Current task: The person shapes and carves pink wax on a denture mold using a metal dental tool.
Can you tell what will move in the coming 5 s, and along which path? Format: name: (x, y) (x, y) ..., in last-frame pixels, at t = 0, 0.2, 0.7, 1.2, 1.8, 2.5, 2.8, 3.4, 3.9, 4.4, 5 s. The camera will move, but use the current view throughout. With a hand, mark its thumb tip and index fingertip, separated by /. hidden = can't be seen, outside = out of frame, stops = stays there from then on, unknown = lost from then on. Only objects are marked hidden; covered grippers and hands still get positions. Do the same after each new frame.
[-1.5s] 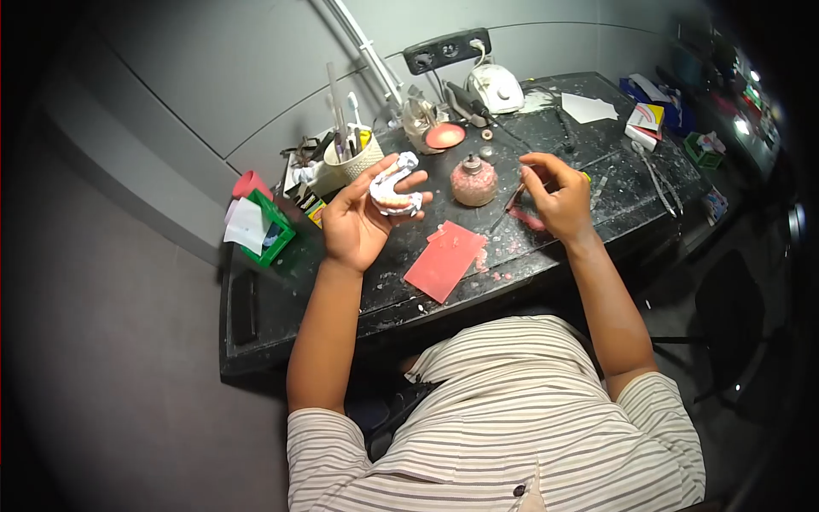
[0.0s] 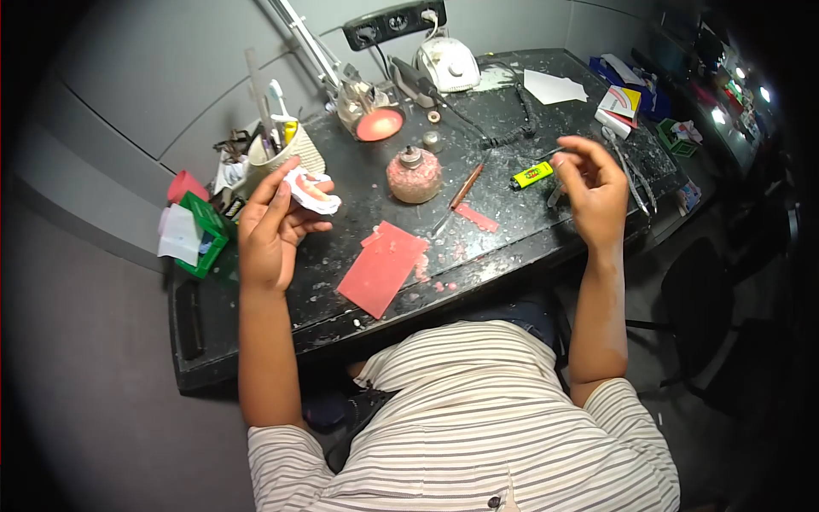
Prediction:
white denture mold with pink wax: (311, 191) (323, 192) (287, 219) (420, 253) (458, 281) (471, 315) (451, 312) (447, 328) (447, 329) (443, 331) (451, 318)
flat steel scalpel: (557, 193) (557, 193) (557, 191) (540, 219) (506, 271) (513, 312) (570, 289) (532, 292) (533, 315) (529, 317) (559, 262)
left hand: (282, 183)/(297, 161) (303, 193)/(304, 166) (234, 237)/(281, 197) (398, 278)/(388, 221) (449, 309)/(425, 259) (488, 341)/(459, 273) (472, 320)/(455, 307) (483, 332)/(456, 321) (481, 333)/(458, 319) (476, 336)/(456, 325) (474, 330)/(454, 302)
right hand: (556, 159)/(558, 146) (543, 142)/(544, 130) (574, 179)/(567, 162) (587, 198)/(595, 197) (488, 321)/(478, 257) (514, 310)/(472, 299) (524, 270)/(501, 254) (501, 308)/(486, 287) (488, 333)/(479, 317) (481, 336)/(474, 322) (536, 255)/(513, 252)

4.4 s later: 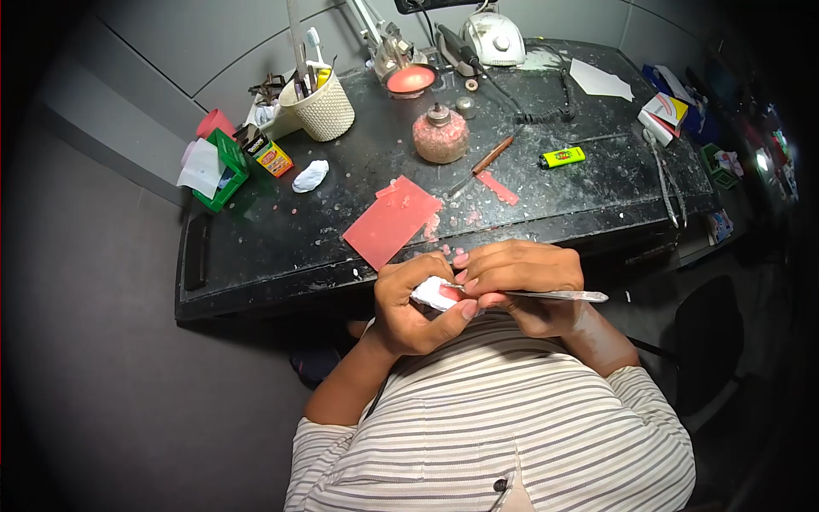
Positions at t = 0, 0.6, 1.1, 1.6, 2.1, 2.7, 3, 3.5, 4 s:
white denture mold with pink wax: (439, 293) (449, 280) (450, 256) (450, 254) (448, 252) (452, 254) (452, 254) (451, 260) (451, 275)
flat steel scalpel: (531, 293) (573, 236) (541, 310) (541, 313) (536, 310) (539, 311) (534, 313) (540, 307) (552, 305)
left hand: (472, 305)/(454, 290) (471, 297)/(456, 263) (482, 289)/(454, 233) (481, 282)/(456, 233) (475, 273)/(452, 229) (483, 276)/(455, 233) (482, 273)/(452, 232) (483, 285)/(457, 239) (478, 310)/(462, 255)
right hand: (476, 303)/(470, 285) (549, 225)/(526, 219) (477, 291)/(480, 273) (474, 290)/(482, 273) (481, 282)/(482, 270) (486, 278)/(485, 269) (484, 279)/(483, 269) (483, 279)/(484, 267) (489, 290)/(490, 271)

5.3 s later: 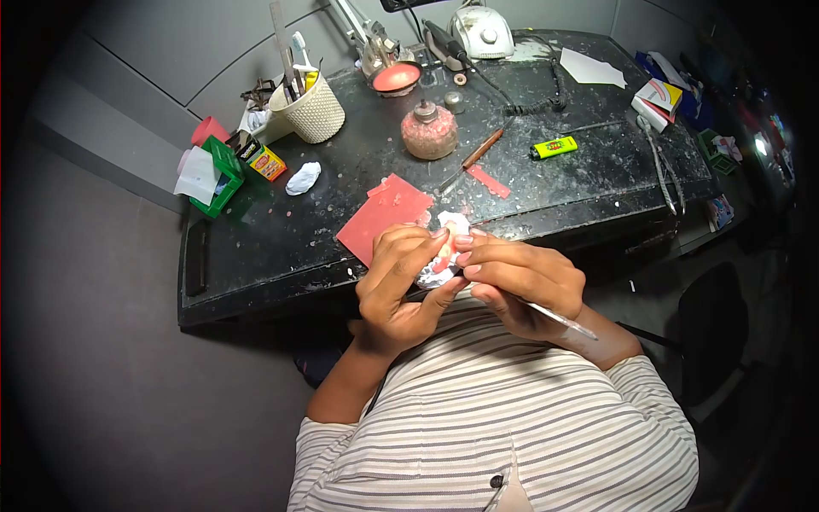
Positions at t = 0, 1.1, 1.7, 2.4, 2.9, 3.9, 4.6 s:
white denture mold with pink wax: (444, 252) (444, 255) (435, 274) (432, 278) (439, 259) (436, 245) (434, 263)
flat steel scalpel: (534, 306) (536, 297) (529, 268) (532, 262) (578, 239) (521, 315) (531, 291)
left hand: (467, 280)/(445, 235) (467, 279)/(448, 237) (475, 291)/(442, 258) (470, 287)/(435, 274) (462, 275)/(434, 250) (453, 266)/(435, 242) (452, 279)/(438, 247)
right hand: (469, 286)/(473, 267) (476, 273)/(477, 263) (475, 273)/(472, 262) (475, 270)/(469, 264) (526, 260)/(523, 241) (464, 281)/(459, 269) (470, 283)/(470, 263)

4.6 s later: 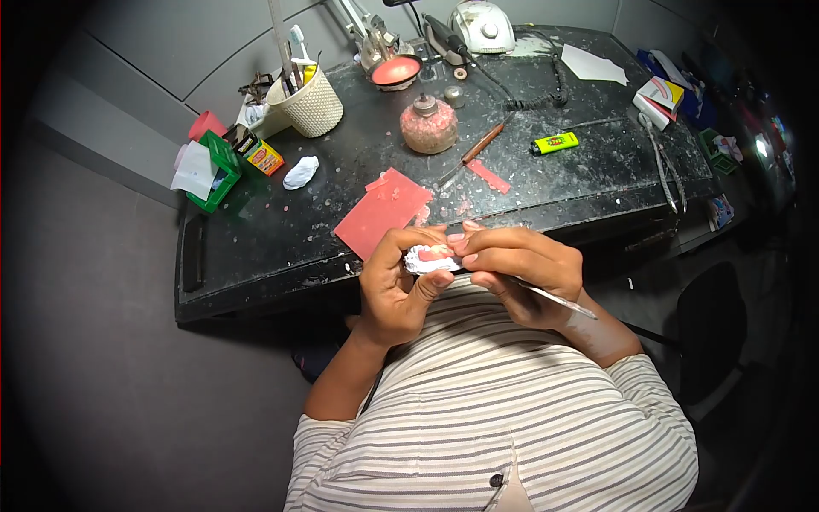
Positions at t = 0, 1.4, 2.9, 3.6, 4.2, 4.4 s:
white denture mold with pink wax: (433, 259) (380, 256) (439, 285) (419, 275) stops
flat steel scalpel: (532, 288) (509, 188) stops
thin double-ended metal wax carver: (581, 124) (585, 121) (526, 277) (520, 289) (517, 284) (515, 275)
left hand: (451, 275)/(437, 242) (326, 208)/(416, 230) (473, 310)/(445, 252) (442, 307)/(416, 238) (433, 306)/(416, 241) (434, 303)/(413, 236)
right hand: (469, 280)/(470, 259) (596, 119)/(600, 121) (475, 278)/(471, 260) (453, 281)/(449, 273) (455, 275)/(454, 267) (456, 268)/(454, 258)

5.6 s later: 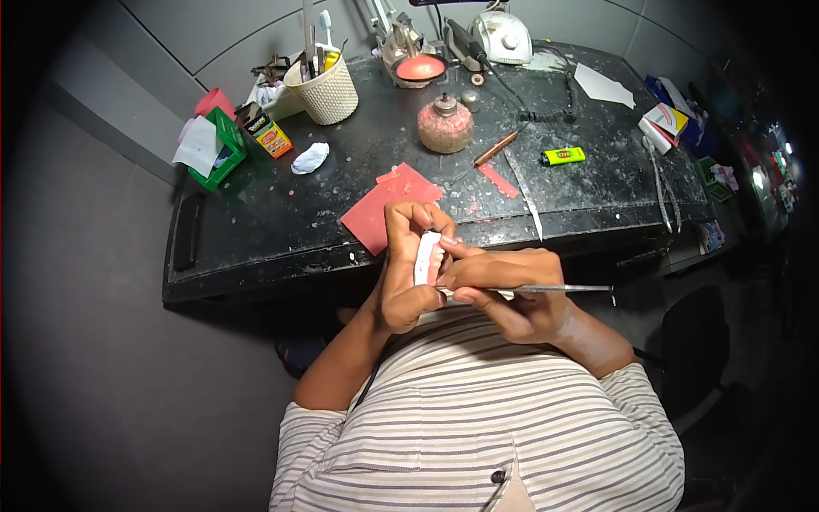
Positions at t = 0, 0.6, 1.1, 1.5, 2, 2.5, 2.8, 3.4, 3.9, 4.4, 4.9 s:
white denture mold with pink wax: (429, 259) (431, 257) (415, 275) (410, 281) (435, 332) (456, 300) (458, 300) (423, 273) (462, 228) (459, 235) (457, 235)
thin double-ended metal wax carver: (527, 288) (537, 275) (574, 201) (563, 229) (571, 214) (553, 223) (556, 225) (617, 218) (576, 263) (544, 306) (541, 309)
left hand: (441, 295)/(428, 219) (443, 297)/(429, 216) (341, 227)/(442, 250) (388, 227)/(426, 231) (426, 335)/(453, 318) (479, 244)/(476, 246) (478, 244)/(469, 250) (432, 209)/(431, 230) (484, 245)/(457, 209) (473, 247)/(453, 223) (480, 251)/(450, 223)
right hand: (459, 290)/(453, 285) (462, 271)/(462, 262) (588, 231)/(549, 244) (540, 228)/(507, 233) (540, 211)/(513, 197) (526, 228)/(497, 227) (526, 231)/(498, 231) (615, 217)/(568, 211) (519, 241)/(522, 217) (486, 271)/(497, 248) (487, 270)/(491, 250)

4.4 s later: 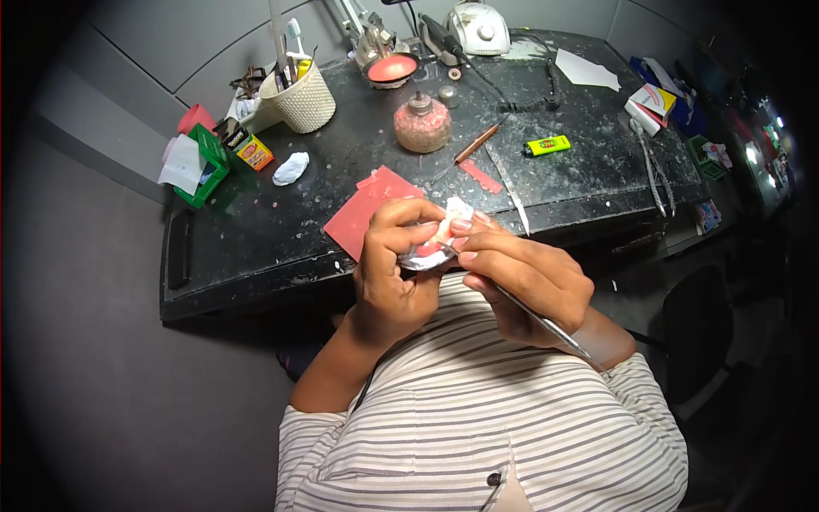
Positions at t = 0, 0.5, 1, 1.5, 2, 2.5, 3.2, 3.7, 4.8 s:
white denture mold with pink wax: (436, 238) (434, 239) (431, 237) (384, 192) (392, 201) stops
thin double-ended metal wax carver: (527, 308) (524, 311) (512, 305) (572, 141) (491, 71) (492, 71) (488, 81) stops
left hand: (454, 249)/(428, 228) (460, 253)/(425, 228) (458, 248)/(426, 226) (396, 205)/(379, 188) (408, 210)/(390, 191) stops
right hand: (464, 275)/(473, 251) (466, 273)/(467, 254) (473, 268)/(463, 242) (506, 127)/(512, 122) (458, 73)/(459, 78) (463, 67)/(460, 76) (478, 67)/(470, 76) (475, 82)/(467, 77) (479, 84)/(469, 78)

